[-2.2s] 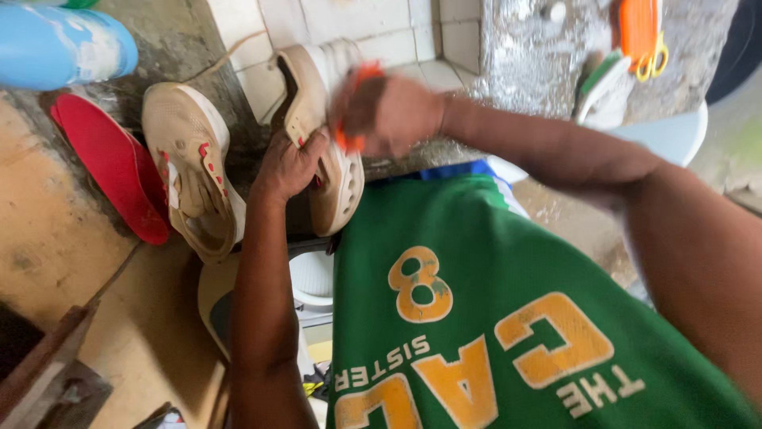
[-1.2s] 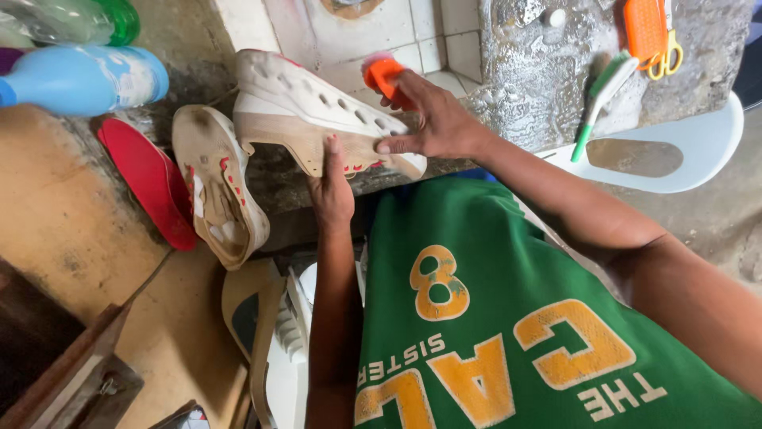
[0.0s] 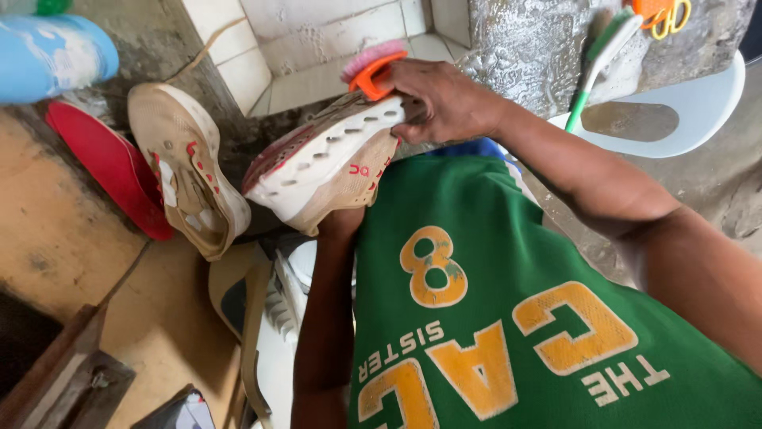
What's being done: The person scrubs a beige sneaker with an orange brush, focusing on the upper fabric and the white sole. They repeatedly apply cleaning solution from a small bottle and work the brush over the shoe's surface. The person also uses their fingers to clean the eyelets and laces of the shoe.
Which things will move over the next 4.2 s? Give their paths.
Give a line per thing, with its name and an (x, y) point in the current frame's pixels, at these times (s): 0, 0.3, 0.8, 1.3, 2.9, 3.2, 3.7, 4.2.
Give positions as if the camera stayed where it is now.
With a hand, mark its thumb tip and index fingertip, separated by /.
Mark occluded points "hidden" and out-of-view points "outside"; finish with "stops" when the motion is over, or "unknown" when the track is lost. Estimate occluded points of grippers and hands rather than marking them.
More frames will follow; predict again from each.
beige sneaker with white sole: (331, 161) (340, 161) (345, 173) (346, 174) (340, 166) (342, 175) (326, 175) (321, 187)
orange scrub brush with pink bristles: (375, 68) (372, 64) (382, 95) (407, 100) hidden hidden (361, 91) (304, 147)
left hand: (371, 182)/(365, 163) (387, 186)/(380, 166) (394, 166)/(389, 146) (401, 172)/(396, 153) (390, 167)/(384, 150) (393, 153)/(385, 137) (390, 154)/(382, 139) (389, 158)/(383, 143)
right hand: (399, 137)/(382, 91) (397, 128)/(377, 88) (397, 153)/(388, 113) (401, 141)/(381, 128) outside (317, 55)/(313, 41) (354, 145)/(338, 123) (335, 175)/(311, 156)

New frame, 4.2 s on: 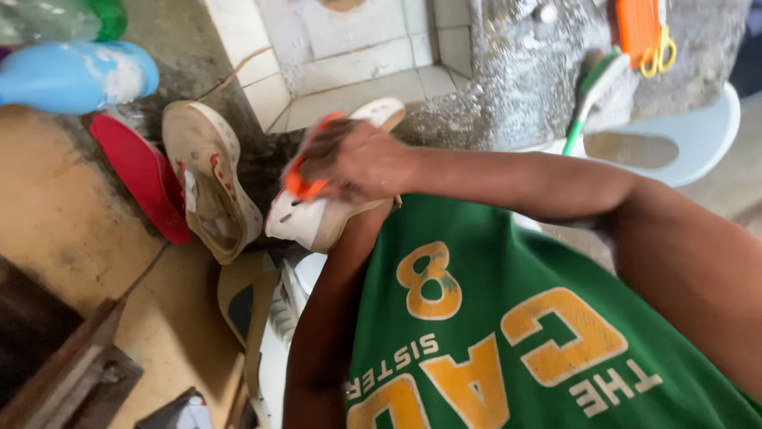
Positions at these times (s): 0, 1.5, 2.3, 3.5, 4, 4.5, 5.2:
beige sneaker with white sole: (327, 203) (329, 197) (336, 193) (350, 174) (392, 143) (392, 130) (384, 139)
orange scrub brush with pink bristles: (310, 164) (327, 146) (344, 132) (437, 69) (455, 89) (450, 93) (341, 69)
left hand: (394, 177)/(389, 163) (399, 177)/(394, 165) (396, 177)/(392, 166) (404, 176)/(400, 166) (419, 168)/(414, 159) (344, 155)/(350, 126) (353, 109)/(345, 100)
right hand: (338, 192)/(316, 173) (344, 176)/(319, 156) (361, 159)/(350, 140) (433, 90)/(444, 75) (441, 133)/(460, 96) (436, 129)/(458, 103) (352, 97)/(367, 69)

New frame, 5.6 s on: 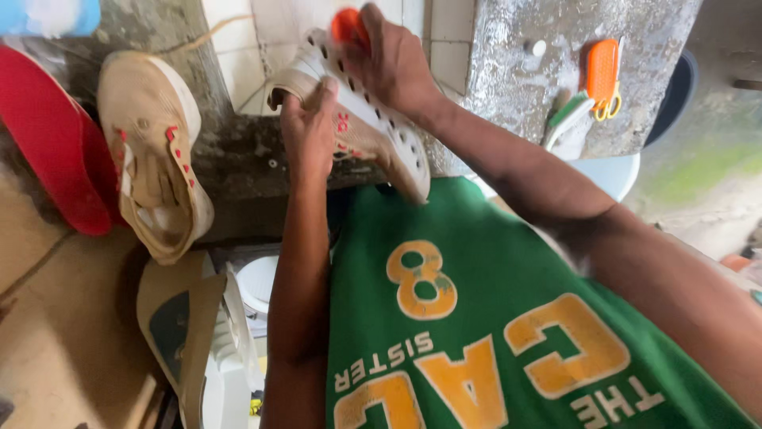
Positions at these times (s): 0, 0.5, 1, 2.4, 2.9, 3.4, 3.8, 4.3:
beige sneaker with white sole: (355, 123) (336, 126) (326, 130) (324, 120) (330, 126) (335, 131) (325, 143) (323, 158)
orange scrub brush with pink bristles: (349, 30) (320, 27) (336, 71) (305, 13) (265, 13) (337, 77) (413, 86) (367, 85)
left hand: (337, 79)/(326, 76) (314, 85)/(309, 96) (311, 87)/(305, 99) (304, 91)/(305, 96) (301, 103)/(302, 103) (321, 103)/(317, 101) (329, 134)/(301, 122) (339, 147)/(316, 104)
right hand: (355, 55)/(371, 38) (332, 42)/(337, 38) (343, 78)/(346, 63) (314, 12)/(323, 26) (285, 6)/(290, 5) (350, 88)/(357, 79) (409, 114)/(413, 98) (369, 131)/(353, 110)

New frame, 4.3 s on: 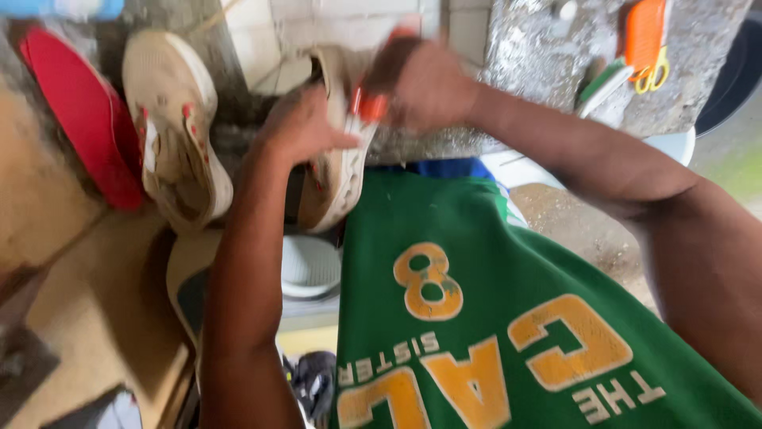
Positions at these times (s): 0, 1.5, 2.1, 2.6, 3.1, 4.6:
beige sneaker with white sole: (337, 155) (330, 146) (341, 126) (322, 145) (324, 128) (307, 131)
orange scrub brush with pink bristles: (379, 83) (365, 97) hidden hidden hidden (387, 4)
left hand: (353, 144)/(332, 102) (320, 77)/(328, 80) (333, 92)/(321, 101) (335, 119)/(313, 126) (322, 71)/(318, 82) (310, 51)/(305, 69)
right hand: (381, 129)/(365, 109) (373, 152)/(357, 135) unknown

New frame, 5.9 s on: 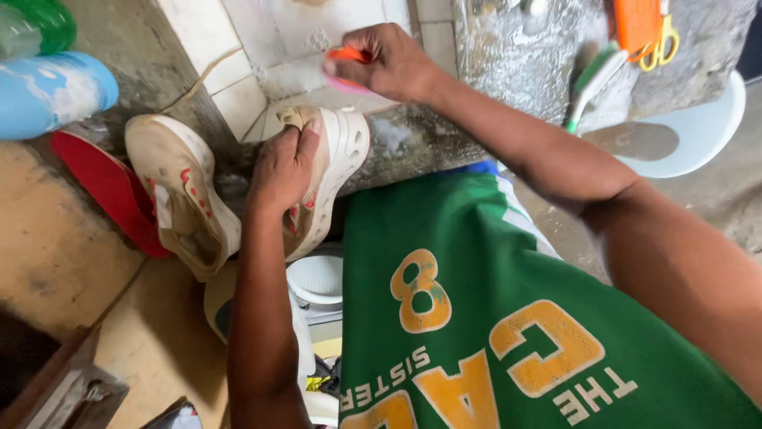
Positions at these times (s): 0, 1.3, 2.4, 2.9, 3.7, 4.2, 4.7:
beige sneaker with white sole: (324, 173) (318, 139) (338, 176) (330, 184) (338, 167) (332, 163) (333, 156)
orange scrub brush with pink bristles: (349, 66) (410, 89) (400, 105) (385, 144) (421, 130) (413, 82) (409, 84)
left hand: (311, 125)/(301, 143) (377, 130)/(352, 127) (382, 165)/(365, 160) (391, 172)/(380, 165) (394, 172)/(379, 164) (387, 159)/(370, 155) (389, 155)/(366, 153)
right hand: (327, 70)/(348, 75) (384, 95)/(397, 87) (408, 133)/(414, 113) (396, 163)/(405, 147) (420, 154)/(438, 140) (410, 115)/(427, 84) (410, 131)/(417, 92)

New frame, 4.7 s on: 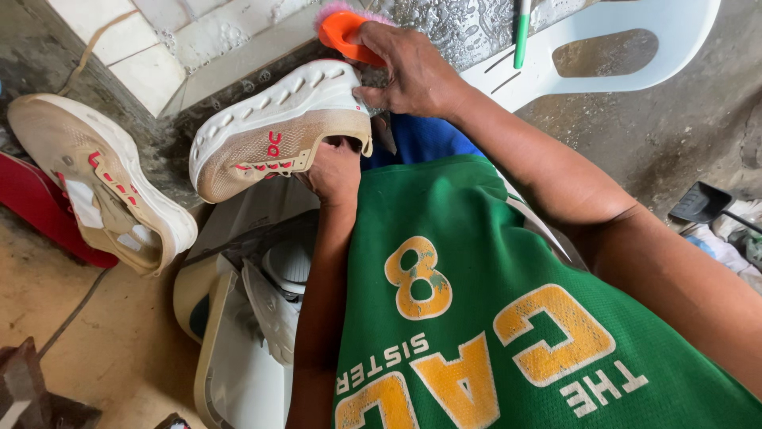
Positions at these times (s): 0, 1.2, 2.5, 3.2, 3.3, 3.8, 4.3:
beige sneaker with white sole: (280, 131) (281, 149) (284, 132) (293, 84) (312, 106) (297, 121) (260, 142)
orange scrub brush with pink bristles: (350, 36) (282, 113) (176, 68) (459, 24) (464, 48) (373, 128) (395, 80)
left hand: (345, 123)/(321, 124) (344, 128)/(326, 123) (348, 121)/(324, 113) (335, 118)/(284, 87) (312, 129)/(273, 91) (300, 136)/(280, 112) (305, 184)/(267, 151)
right hand: (360, 92)/(361, 45) (311, 124)/(301, 97) (219, 116)/(204, 78) (450, 49)/(449, 43) (463, 83)/(465, 64) (395, 159)/(414, 123) (396, 58)/(397, 70)

